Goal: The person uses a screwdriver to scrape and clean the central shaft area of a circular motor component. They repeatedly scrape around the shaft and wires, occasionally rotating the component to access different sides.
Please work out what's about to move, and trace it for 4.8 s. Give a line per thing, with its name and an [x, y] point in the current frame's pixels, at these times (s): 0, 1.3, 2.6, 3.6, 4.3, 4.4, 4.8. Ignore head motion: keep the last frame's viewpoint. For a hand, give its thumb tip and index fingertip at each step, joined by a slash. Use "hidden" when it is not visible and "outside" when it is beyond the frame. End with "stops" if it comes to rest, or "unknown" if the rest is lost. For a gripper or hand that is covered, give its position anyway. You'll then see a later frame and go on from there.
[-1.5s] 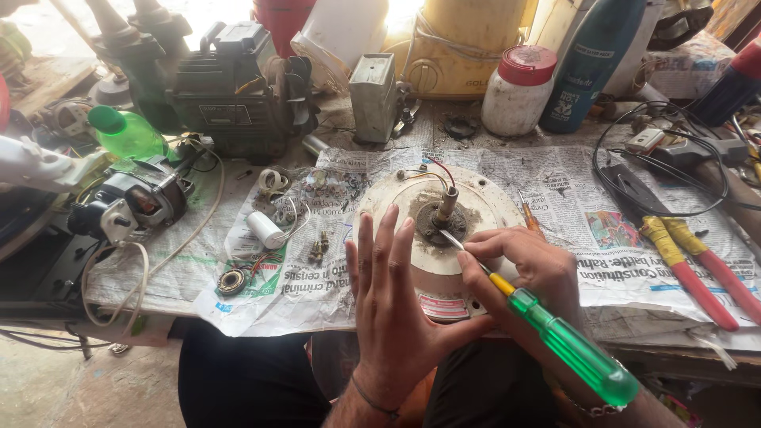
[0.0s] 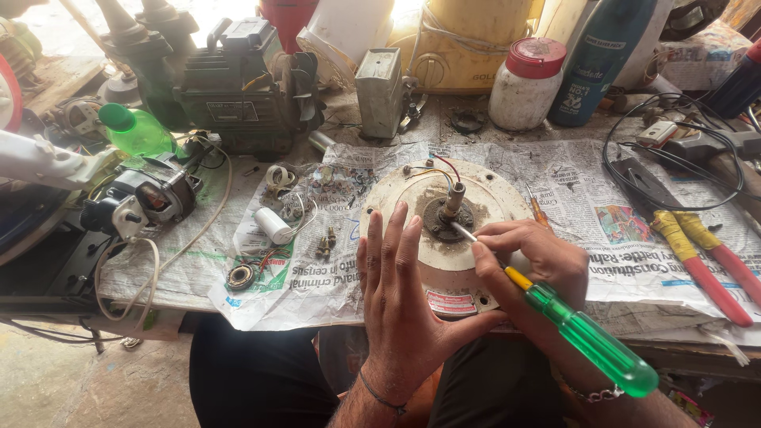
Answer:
green-handled screwdriver: [552, 304] [555, 303] [564, 281] [560, 259] [554, 246] [546, 240] [541, 240]
right hand: [478, 246]/[484, 242] [482, 250]/[486, 245] [488, 243]/[494, 227] [479, 231]/[485, 218] [471, 223]/[472, 210] stops

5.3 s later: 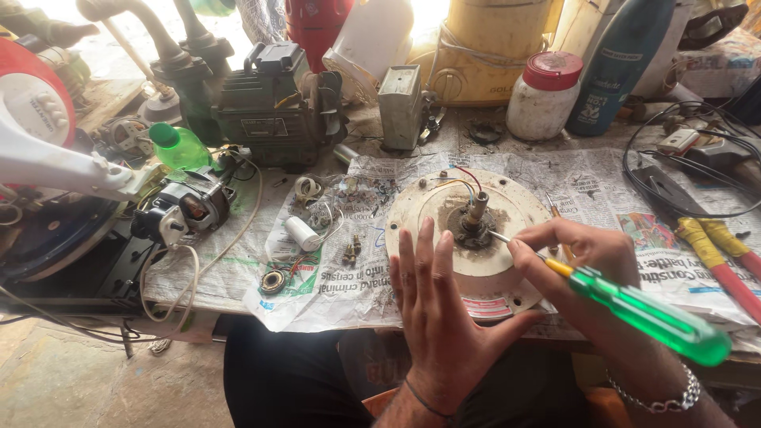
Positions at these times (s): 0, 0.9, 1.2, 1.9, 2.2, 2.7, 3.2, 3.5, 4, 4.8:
green-handled screwdriver: [599, 289] [589, 320] [586, 312] [582, 330] [585, 324] [571, 329] [568, 327] [584, 312] [593, 252] [605, 274]
left hand: [539, 317]/[442, 236] [515, 320]/[472, 267] [520, 343]/[491, 307] [498, 326]/[392, 223] [498, 325]/[391, 225] [503, 323]/[394, 226] [522, 316]/[407, 232] [524, 321]/[408, 234] stops
right hand: [517, 253]/[520, 245] [506, 259]/[512, 253] [507, 259]/[514, 252] [502, 266]/[511, 259] [507, 264]/[516, 258] [504, 258]/[515, 256] [502, 259]/[510, 255] [503, 263]/[509, 250] [509, 236]/[510, 235] [503, 254]/[506, 239]

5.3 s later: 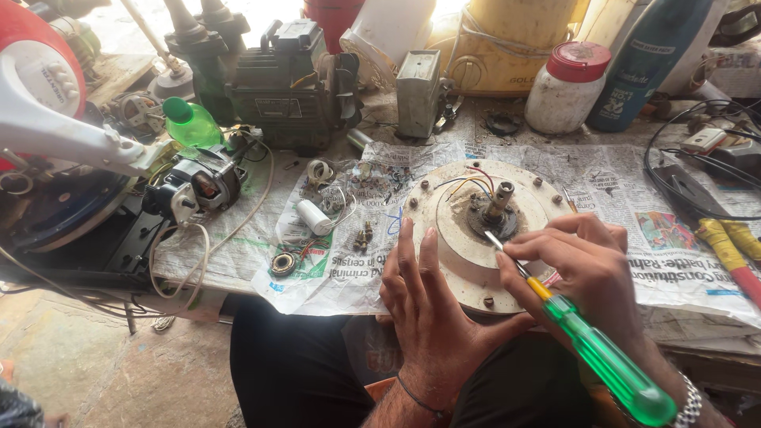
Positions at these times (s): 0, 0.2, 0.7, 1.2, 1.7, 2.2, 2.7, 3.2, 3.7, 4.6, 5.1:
green-handled screwdriver: [573, 323] [572, 324] [579, 313] [576, 288] [585, 285] [566, 286] [551, 285] [520, 307] [550, 313] [591, 292] [581, 282]
left hand: [536, 320]/[427, 230] [536, 319]/[429, 232] [535, 321]/[426, 233] [533, 317]/[427, 230] [534, 317]/[430, 231] [535, 314]/[430, 228] [537, 311]/[429, 224] [530, 305]/[428, 226] [531, 314]/[425, 231] stops
right hand: [502, 265]/[510, 254] [501, 267]/[511, 258] [501, 265]/[511, 252] [498, 255]/[502, 240] [500, 255]/[504, 242] [490, 247]/[498, 235] [492, 242]/[503, 235] [483, 254]/[493, 244] [488, 257]/[502, 249] [509, 254]/[514, 237] [503, 247]/[507, 235]

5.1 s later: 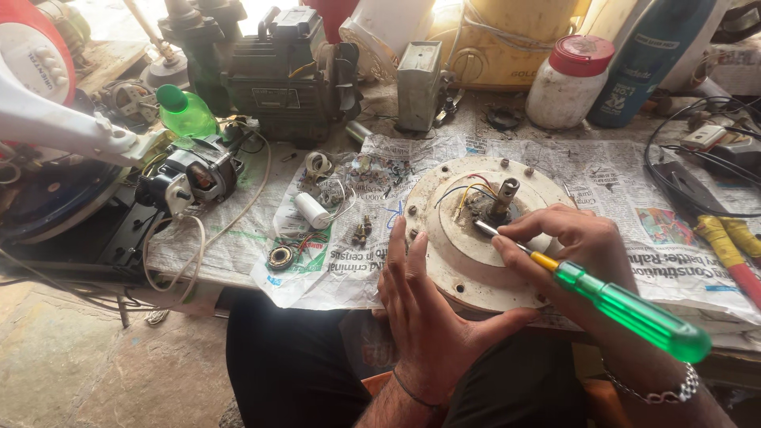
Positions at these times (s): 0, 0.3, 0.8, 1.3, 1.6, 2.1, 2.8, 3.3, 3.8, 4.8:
green-handled screwdriver: [583, 282] [574, 294] [521, 288] [527, 286] [533, 273] [564, 307] [556, 300] [542, 309] [551, 294] [576, 294]
left hand: [531, 313]/[421, 234] [531, 316]/[420, 234] [528, 307]/[420, 234] [527, 312]/[418, 235] [530, 318]/[419, 235] [530, 314]/[419, 232] [530, 313]/[423, 235] [533, 305]/[437, 244] [529, 313]/[418, 234] [538, 322]/[422, 223]
right hand: [505, 246]/[508, 234] [502, 249]/[510, 238] [489, 243]/[497, 234] [484, 248]/[495, 236] [484, 235]/[494, 226] [493, 253]/[505, 241] [490, 257]/[500, 248] [483, 258]/[496, 252] [483, 251]/[495, 241] [500, 260]/[506, 246]

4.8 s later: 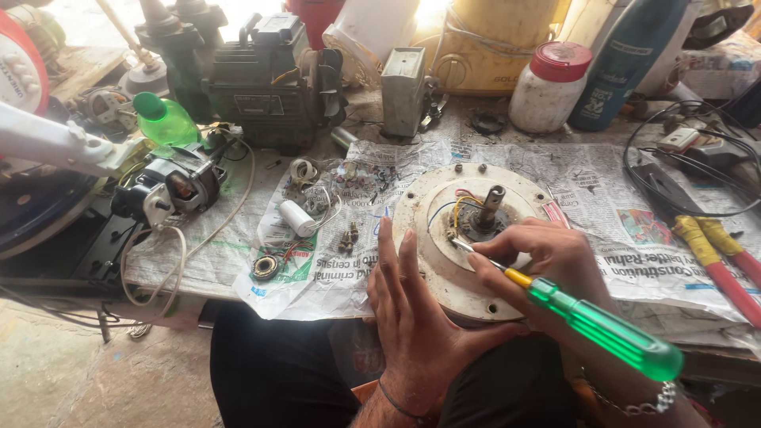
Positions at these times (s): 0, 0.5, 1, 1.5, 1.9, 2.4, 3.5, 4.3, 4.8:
green-handled screwdriver: [559, 302] [537, 302] [531, 302] [523, 305] [529, 328] [523, 297] [541, 289] [583, 307] [581, 305]
round cream fan motor with shaft and wires: [480, 235] [480, 237] [479, 237] [480, 237] [486, 236] [487, 232] [497, 236] stops
left hand: [522, 331]/[403, 234] [521, 328]/[407, 237] [520, 329]/[409, 238] [522, 326]/[409, 235] [532, 312]/[426, 255] [525, 329]/[405, 215] [534, 333]/[416, 228] [540, 327]/[421, 234] [553, 321]/[439, 226]
right hand: [483, 269]/[489, 255] [463, 258]/[473, 247] [459, 258]/[468, 246] [460, 263]/[469, 249] [471, 271]/[483, 261] [470, 251]/[482, 242] [480, 252]/[488, 242] [494, 260]/[499, 246] [504, 269]/[513, 255]

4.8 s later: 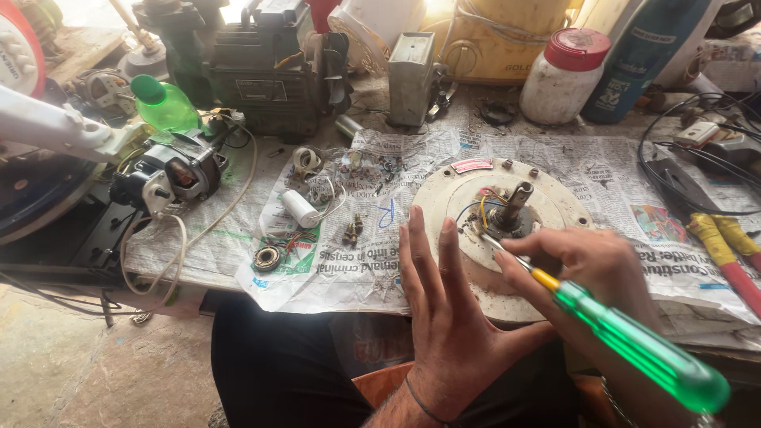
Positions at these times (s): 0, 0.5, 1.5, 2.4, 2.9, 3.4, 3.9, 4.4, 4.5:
green-handled screwdriver: [590, 309] [607, 315] [616, 327] [599, 321] [606, 317] [599, 316] [605, 306] [609, 325] [595, 308]
round cream fan motor with shaft and wires: [503, 234] [505, 229] [512, 236] [517, 234] [522, 233] [525, 231] [529, 233] stops
left hand: [559, 324]/[441, 221] [539, 326]/[438, 233] [506, 329]/[396, 230] [543, 337]/[444, 249] [553, 332]/[438, 216] [573, 338]/[473, 252] [515, 326]/[424, 224] [569, 336]/[465, 220] [584, 328]/[477, 221]
right hand: [509, 268]/[518, 254] [512, 268]/[516, 249] [514, 277]/[516, 258] [516, 268]/[521, 247] [516, 262]/[523, 244] [518, 261]/[525, 244] [529, 267]/[529, 244] [525, 260]/[529, 243] [524, 257]/[530, 237]

